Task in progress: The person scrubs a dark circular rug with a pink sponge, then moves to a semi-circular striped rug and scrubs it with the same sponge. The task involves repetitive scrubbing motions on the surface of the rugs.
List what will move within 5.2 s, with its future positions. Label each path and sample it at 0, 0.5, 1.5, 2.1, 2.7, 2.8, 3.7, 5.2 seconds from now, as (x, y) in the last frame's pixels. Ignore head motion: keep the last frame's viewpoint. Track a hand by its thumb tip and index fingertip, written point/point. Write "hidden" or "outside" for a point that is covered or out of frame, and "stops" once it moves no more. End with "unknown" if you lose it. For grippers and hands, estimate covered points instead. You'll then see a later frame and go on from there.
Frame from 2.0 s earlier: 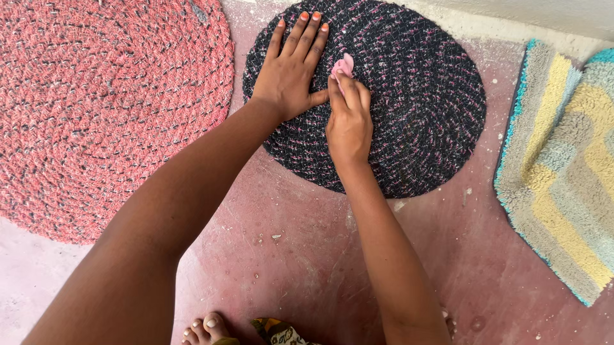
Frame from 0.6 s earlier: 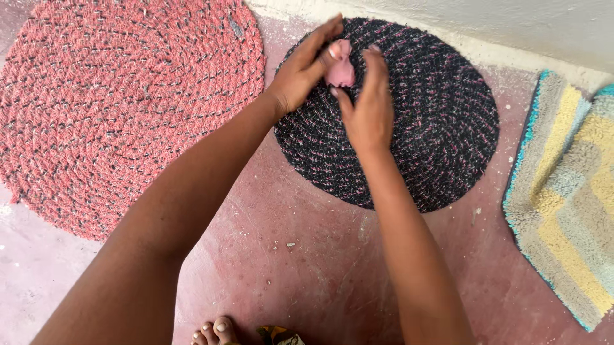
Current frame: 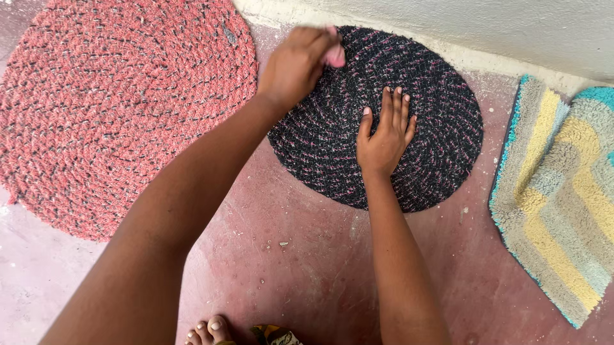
pink sponge cloth: (333, 50) (313, 58) (319, 83) (332, 70) (327, 83) (338, 73) (339, 67) (311, 77)
left hand: (318, 61)/(336, 36) (308, 85)/(329, 64) (287, 97)/(334, 79) (298, 85)/(324, 71) (302, 101)/(339, 77) (314, 85)/(341, 63) (332, 86)/(338, 66) (309, 85)/(311, 83)

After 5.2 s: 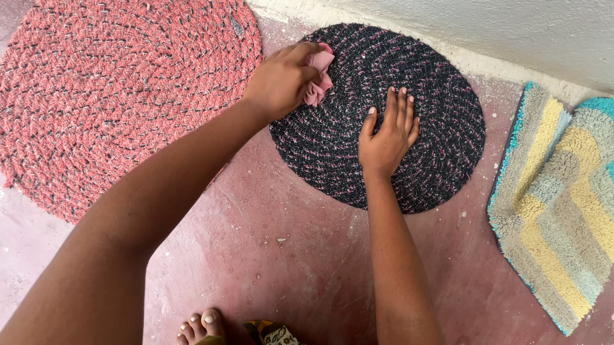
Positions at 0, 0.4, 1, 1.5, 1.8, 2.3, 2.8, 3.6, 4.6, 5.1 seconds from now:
pink sponge cloth: (319, 74) (329, 52) (333, 63) (337, 72) (331, 59) (341, 108) (324, 44) (331, 80) (334, 101) (386, 108)
left hand: (317, 82)/(318, 80) (315, 77)/(329, 54) (310, 76)/(335, 55) (303, 90)/(329, 77) (301, 77)/(341, 64) (321, 124)/(345, 109) (300, 60)/(326, 38) (313, 83)/(330, 72) (314, 117)/(336, 94) (385, 122)/(379, 96)

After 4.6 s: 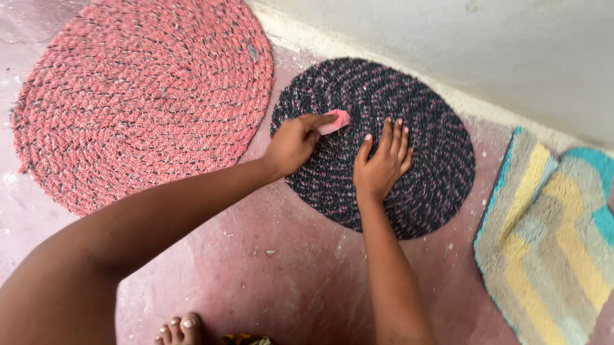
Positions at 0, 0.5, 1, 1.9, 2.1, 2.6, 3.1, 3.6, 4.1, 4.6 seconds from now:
pink sponge cloth: (334, 122) (381, 133) (360, 144) (443, 120) (389, 121) (419, 115) (366, 68) (436, 125) (428, 147) (367, 146)
left hand: (314, 134)/(336, 115) (380, 146)/(376, 123) (297, 165)/(329, 98) (302, 172)/(342, 96) (300, 169)/(338, 94) (303, 170)/(333, 90) (306, 167)/(327, 86) (310, 167)/(330, 86) (314, 168)/(333, 87) (319, 166)/(337, 87)
right hand: (370, 135)/(389, 118) (377, 145)/(392, 127) (362, 142)/(373, 122) (442, 120)/(439, 116) (372, 104)/(364, 99) (431, 100)/(417, 101) (371, 70)/(367, 75) (442, 113)/(434, 116) (428, 148)/(418, 151) (362, 154)/(365, 154)

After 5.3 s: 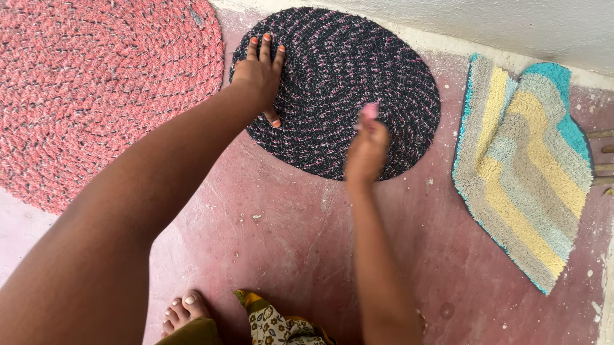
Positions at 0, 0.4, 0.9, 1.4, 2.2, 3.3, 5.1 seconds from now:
pink sponge cloth: (369, 113) (296, 110) (430, 119) (314, 59) (390, 70) (431, 107) (427, 132)
left hand: (277, 130)/(279, 46) (275, 131)/(278, 47) (277, 130)/(281, 46) (268, 130)/(279, 54) (273, 130)/(283, 59) (272, 129)/(282, 58) (253, 47)/(253, 39)
right hand: (364, 119)/(367, 119) (298, 119)/(297, 107) (429, 128)/(434, 113) (306, 80)/(296, 57) (387, 65)/(378, 82) (414, 141)/(425, 103) (420, 122)/(430, 123)

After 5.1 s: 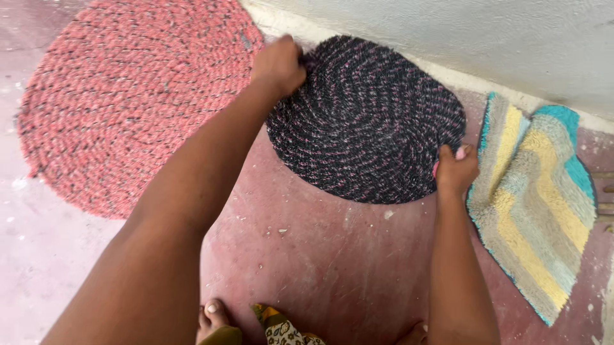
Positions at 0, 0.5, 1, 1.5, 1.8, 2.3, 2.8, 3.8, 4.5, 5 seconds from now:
pink sponge cloth: (451, 160) (340, 109) (229, 78) (224, 73) (251, 85) (451, 145) (488, 176) (379, 158) stops
dark round braided rug: (363, 121) (202, 75) (106, 71) (95, 60) (126, 60) (196, 82) stops
striped semi-circular rug: (532, 201) (532, 201) (532, 201) (532, 201) (532, 201) (532, 201) (555, 207) (464, 169) (454, 163) (448, 163)
right hand: (444, 150)/(454, 152) (328, 90)/(338, 83) (238, 99)/(222, 75) (229, 102)/(214, 66) (262, 108)/(244, 80) (443, 157)/(450, 135) (487, 176)/(487, 179) (376, 163)/(379, 153) stops

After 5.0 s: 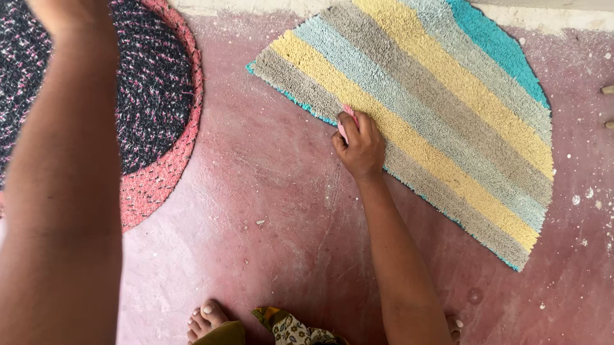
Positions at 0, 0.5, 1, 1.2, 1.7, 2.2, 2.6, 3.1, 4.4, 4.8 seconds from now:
pink sponge cloth: (346, 120) (303, 143) (279, 164) (276, 170) (293, 127) (421, 127) (343, 83) (441, 38) (308, 93) (355, 66)
striped semi-circular rug: (427, 115) (404, 117) (377, 119) (371, 116) (356, 106) (358, 123) stops
left hand: (125, 17)/(123, 17) (302, 40)/(268, 26) (271, 45)/(253, 32) (245, 41)/(245, 34) (213, 55)/(219, 48) (305, 116)/(305, 64) (320, 145)/(309, 79) (317, 146)/(309, 69) (311, 152)/(282, 103) (323, 110)/(292, 72)
right hand: (342, 130)/(344, 115) (300, 146)/(304, 137) (285, 172)/(278, 167) (286, 180)/(275, 175) (294, 141)/(288, 127) (421, 121)/(431, 99) (356, 109)/(334, 78) (437, 48)/(436, 29) (320, 106)/(296, 101) (360, 90)/(349, 64)

